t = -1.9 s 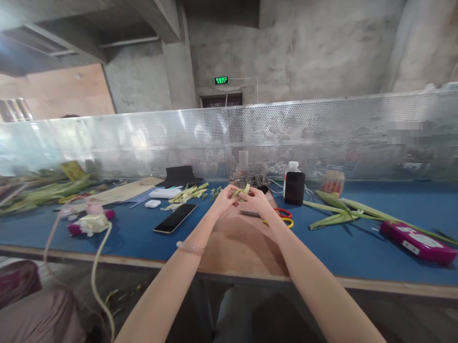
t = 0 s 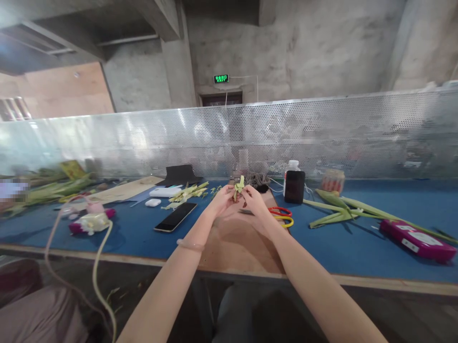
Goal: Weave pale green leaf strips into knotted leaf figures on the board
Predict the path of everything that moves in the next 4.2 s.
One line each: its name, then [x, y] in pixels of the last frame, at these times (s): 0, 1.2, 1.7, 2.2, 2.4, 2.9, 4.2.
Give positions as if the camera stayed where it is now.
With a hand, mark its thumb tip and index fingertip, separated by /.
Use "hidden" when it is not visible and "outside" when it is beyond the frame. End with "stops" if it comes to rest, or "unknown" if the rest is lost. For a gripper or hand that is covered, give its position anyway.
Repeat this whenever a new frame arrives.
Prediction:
left hand: [238, 189]/[237, 190] [239, 188]/[236, 190] [241, 192]/[236, 186] [236, 188]/[234, 187] [231, 184]/[233, 188] [226, 183]/[226, 183] [234, 187]/[234, 189]

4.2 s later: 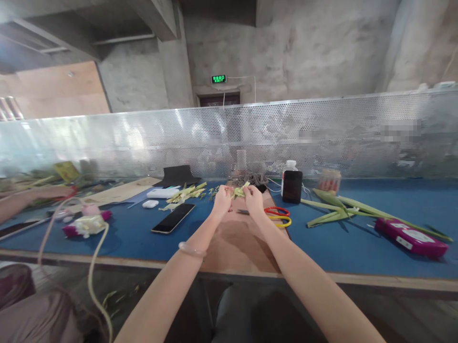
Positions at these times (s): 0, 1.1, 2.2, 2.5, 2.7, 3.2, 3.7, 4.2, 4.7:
left hand: [232, 187]/[232, 189] [234, 187]/[234, 193] [231, 188]/[232, 191] [229, 187]/[231, 191] [228, 187]/[229, 190] [236, 188]/[237, 189] [239, 192]/[230, 177] [239, 193]/[237, 188] [240, 192]/[237, 195]
right hand: [243, 186]/[242, 187] [239, 188]/[238, 193] [234, 193]/[237, 192] [237, 197]/[236, 191] [237, 197]/[235, 190] [239, 196]/[238, 196] [243, 195]/[241, 190] [243, 196]/[245, 194] [236, 195]/[236, 195]

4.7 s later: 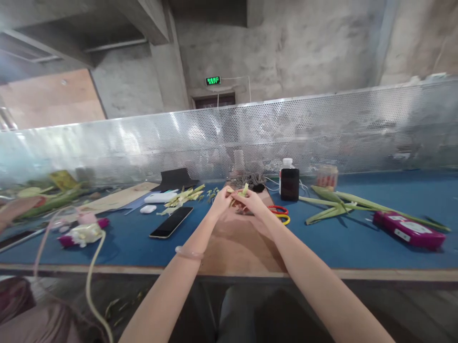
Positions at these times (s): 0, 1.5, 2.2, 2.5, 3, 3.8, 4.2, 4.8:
left hand: [237, 192]/[235, 196] [233, 188]/[235, 195] [241, 203]/[243, 192] [240, 200]/[242, 193] [239, 199]/[242, 197] [239, 195]/[240, 190] [236, 198]/[239, 190] [234, 196]/[237, 191]
right hand: [234, 195]/[234, 196] [240, 190]/[237, 190] [243, 191]/[241, 191] [242, 190]/[241, 190] [242, 190]/[241, 191] [241, 191]/[240, 193] [237, 197]/[236, 197] [235, 199]/[235, 199]

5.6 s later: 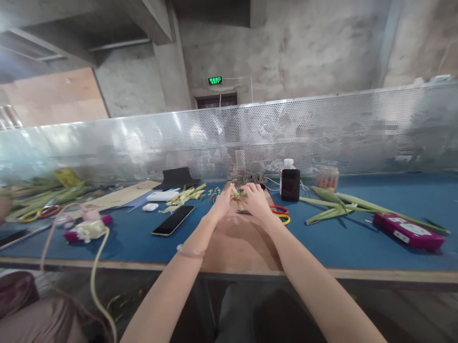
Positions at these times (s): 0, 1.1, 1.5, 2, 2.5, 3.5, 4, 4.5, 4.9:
left hand: [233, 199]/[234, 183] [233, 198]/[236, 200] [233, 194]/[233, 193] [237, 191]/[239, 197] [238, 192]/[239, 196] [237, 195]/[239, 196] [235, 191]/[236, 195] [232, 190]/[233, 194] [238, 193]/[237, 196]
right hand: [240, 199]/[240, 192] [243, 199]/[243, 200] [239, 202]/[240, 199] [238, 200]/[238, 197] [236, 199]/[236, 195] [236, 197]/[236, 196] [235, 196]/[236, 197] [236, 196]/[236, 196] [239, 194]/[239, 194]

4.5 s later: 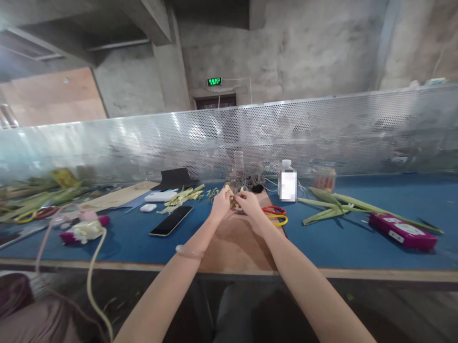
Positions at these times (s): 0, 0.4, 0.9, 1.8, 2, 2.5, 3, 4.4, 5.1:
left hand: [230, 191]/[231, 194] [236, 194]/[235, 197] [239, 202]/[240, 203] [240, 196]/[241, 200] [237, 192]/[239, 194] [234, 193]/[234, 195] stops
right hand: [234, 197]/[234, 197] [237, 195]/[237, 194] [245, 189]/[244, 188] [245, 189]/[248, 184] [241, 190]/[240, 190] [233, 202]/[233, 201] [234, 205]/[235, 201] stops

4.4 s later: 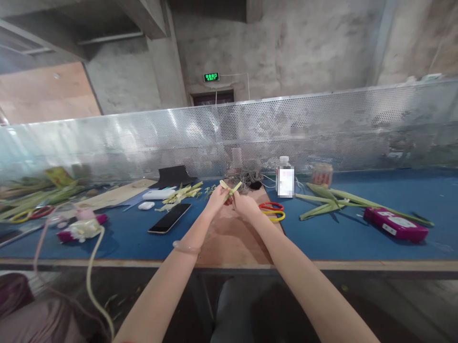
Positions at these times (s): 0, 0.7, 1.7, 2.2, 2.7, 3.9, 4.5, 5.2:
left hand: [231, 188]/[230, 190] [231, 188]/[232, 189] [232, 189]/[232, 193] [231, 189]/[233, 189] [231, 190]/[235, 189] [222, 185]/[221, 186] [230, 190]/[231, 198] [240, 196]/[239, 203]
right hand: [233, 204]/[235, 198] [234, 203]/[235, 197] [230, 205]/[232, 199] [230, 205]/[231, 198] [236, 193]/[236, 187] [228, 203]/[229, 197] [238, 200]/[240, 195] [241, 187]/[241, 188]

